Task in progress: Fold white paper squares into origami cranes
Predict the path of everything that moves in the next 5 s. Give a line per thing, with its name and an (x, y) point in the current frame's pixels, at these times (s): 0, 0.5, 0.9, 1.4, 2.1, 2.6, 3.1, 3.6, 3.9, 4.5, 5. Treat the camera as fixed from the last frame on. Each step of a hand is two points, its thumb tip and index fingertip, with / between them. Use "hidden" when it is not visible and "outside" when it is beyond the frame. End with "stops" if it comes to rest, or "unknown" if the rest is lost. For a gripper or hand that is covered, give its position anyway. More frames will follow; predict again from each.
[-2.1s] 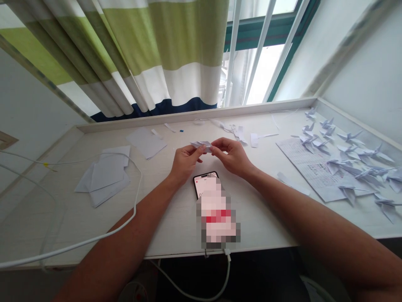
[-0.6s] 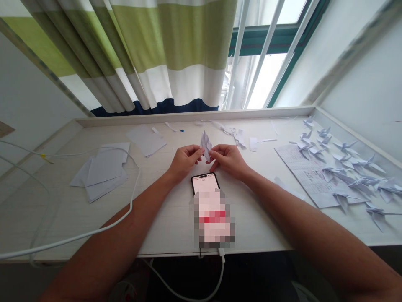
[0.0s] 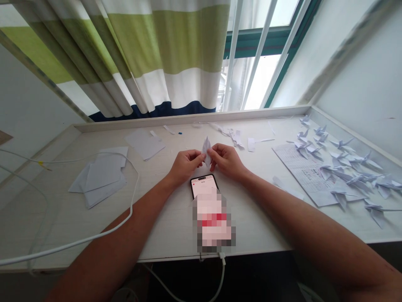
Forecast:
folded white origami paper: (207, 151) (206, 149) (206, 147) (204, 148) (201, 143) (202, 156) (204, 161) stops
left hand: (209, 154)/(207, 160) (208, 152)/(205, 160) (210, 152)/(207, 157) (209, 153)/(204, 156) (202, 143)/(199, 146) (199, 157)/(201, 151) (203, 162)/(204, 164) (203, 161)/(203, 164) (203, 158)/(203, 162) (203, 160)/(204, 157) (203, 159)/(205, 158)
right hand: (204, 149)/(211, 158) (205, 148)/(212, 158) (207, 147)/(213, 157) (206, 148)/(213, 159) (207, 150)/(203, 150) (210, 157)/(205, 160) (207, 163)/(204, 165) (206, 160)/(205, 162) (207, 158)/(206, 161) (211, 155)/(208, 155) (209, 159)/(208, 157)

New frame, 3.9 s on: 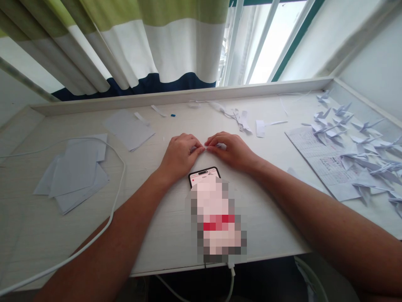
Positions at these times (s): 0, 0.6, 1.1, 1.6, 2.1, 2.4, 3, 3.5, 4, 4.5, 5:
left hand: (203, 147)/(203, 152) (203, 149)/(205, 146) (203, 148)/(206, 147) (201, 144)/(204, 143) (206, 148)/(203, 145) (201, 147)/(201, 142) (200, 148)/(204, 144) (203, 148)/(203, 144) (201, 148)/(202, 146) (201, 149)/(204, 147) (207, 155)/(207, 150)

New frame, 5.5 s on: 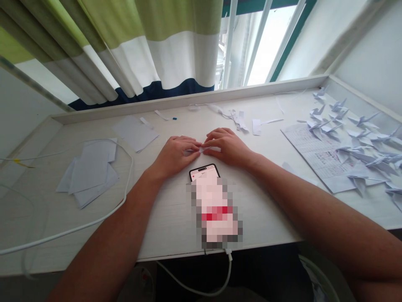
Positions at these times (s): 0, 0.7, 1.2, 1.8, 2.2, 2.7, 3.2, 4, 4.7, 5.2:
left hand: (198, 152)/(202, 153) (197, 146)/(200, 140) (199, 146)/(200, 140) (198, 146)/(200, 140) (199, 146)/(200, 140) (199, 146)/(200, 140) (200, 146)/(200, 140) (200, 146)/(200, 140) (197, 147)/(199, 139) (195, 147)/(202, 143)
right hand: (204, 150)/(200, 150) (203, 144)/(202, 146) (204, 145)/(200, 144) (203, 144)/(201, 142) (204, 141)/(202, 140) (205, 146)/(202, 142) (203, 144)/(201, 141) (201, 144)/(201, 142) (202, 146)/(201, 143) (202, 145)/(200, 146)

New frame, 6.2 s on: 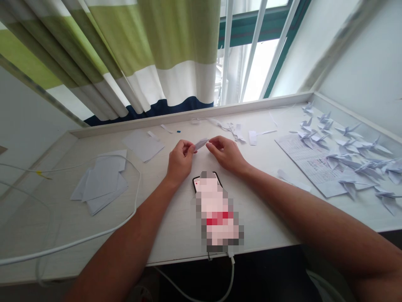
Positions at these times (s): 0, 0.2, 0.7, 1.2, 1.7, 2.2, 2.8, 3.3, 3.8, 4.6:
folded white origami paper: (201, 144) (205, 146) (204, 147) (203, 149) (204, 147) (203, 148) (202, 146) (203, 150) (203, 147) (206, 151)
left hand: (196, 145)/(194, 147) (205, 148)/(199, 150) (209, 152)/(204, 151) (206, 150)/(203, 148) (206, 148)/(202, 148) (205, 146)/(200, 146) (204, 145)/(198, 142) (206, 146)/(202, 147) (208, 147)/(201, 146) (213, 152)/(204, 146)

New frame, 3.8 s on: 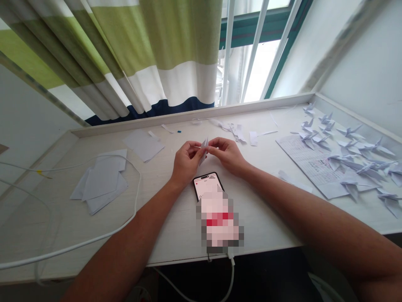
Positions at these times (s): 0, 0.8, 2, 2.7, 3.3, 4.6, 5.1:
folded white origami paper: (204, 148) (206, 152) (208, 152) (207, 153) (207, 154) (208, 156) (206, 150)
left hand: (208, 147)/(201, 146) (214, 152)/(204, 147) (215, 154)/(204, 148) (215, 153)/(205, 149) (212, 150)/(209, 152) (212, 152)/(210, 153) (209, 148)/(207, 149)
right hand: (204, 147)/(207, 148) (208, 144)/(210, 149) (212, 140)/(212, 146) (208, 147)/(209, 148) (208, 147)/(209, 148) (209, 144)/(210, 146) (207, 146)/(210, 149)

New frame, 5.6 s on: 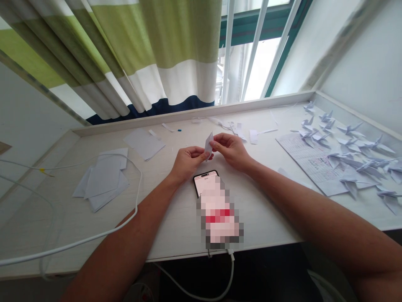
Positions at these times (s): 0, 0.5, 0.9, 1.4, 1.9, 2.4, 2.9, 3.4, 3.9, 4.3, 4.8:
left hand: (214, 152)/(211, 153) (210, 147)/(206, 151) (207, 144)/(202, 147) (205, 145)/(200, 143) (206, 150)/(205, 143) (207, 147)/(205, 147) (208, 146)/(200, 145) (210, 148)/(206, 144) (208, 146)/(205, 146) (208, 145)/(204, 143) (209, 144)/(201, 142)
right hand: (209, 142)/(211, 145) (206, 148)/(208, 148) (205, 149)/(207, 145) (207, 153)/(201, 150) (208, 146)/(207, 148) (209, 146)/(209, 148) (205, 145)/(211, 145) (205, 145)/(207, 143) (205, 145)/(206, 147) (205, 144)/(205, 146) (206, 144)/(211, 142)

